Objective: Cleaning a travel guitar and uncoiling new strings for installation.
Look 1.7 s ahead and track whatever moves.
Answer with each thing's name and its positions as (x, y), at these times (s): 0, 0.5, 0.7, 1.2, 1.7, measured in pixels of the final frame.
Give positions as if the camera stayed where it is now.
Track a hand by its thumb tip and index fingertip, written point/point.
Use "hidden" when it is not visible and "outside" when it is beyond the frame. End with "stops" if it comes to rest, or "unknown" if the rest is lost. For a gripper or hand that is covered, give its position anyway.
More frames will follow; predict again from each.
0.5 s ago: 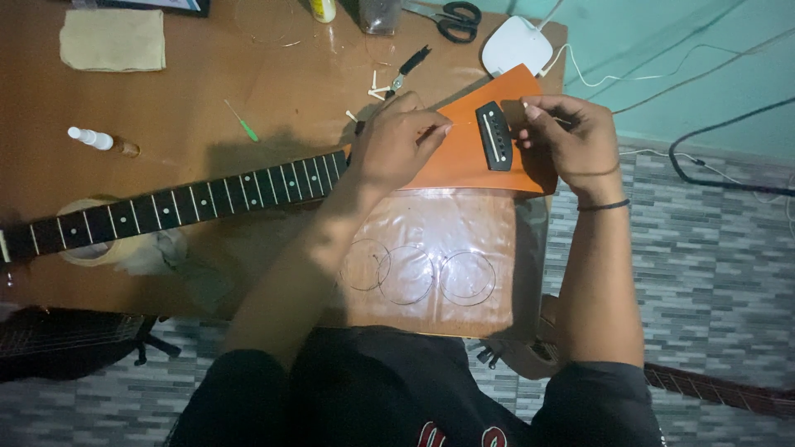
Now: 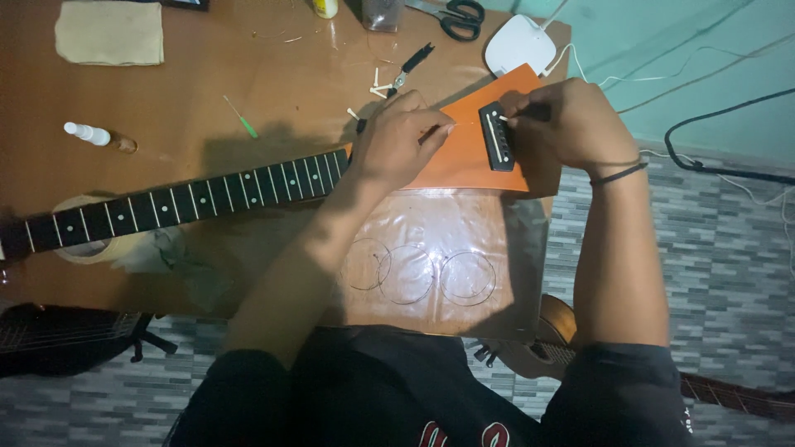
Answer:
right hand: (515, 122)/(512, 120) (518, 108)/(531, 111) (504, 111)/(496, 103) (492, 110)/(506, 111) (493, 112)/(500, 116)

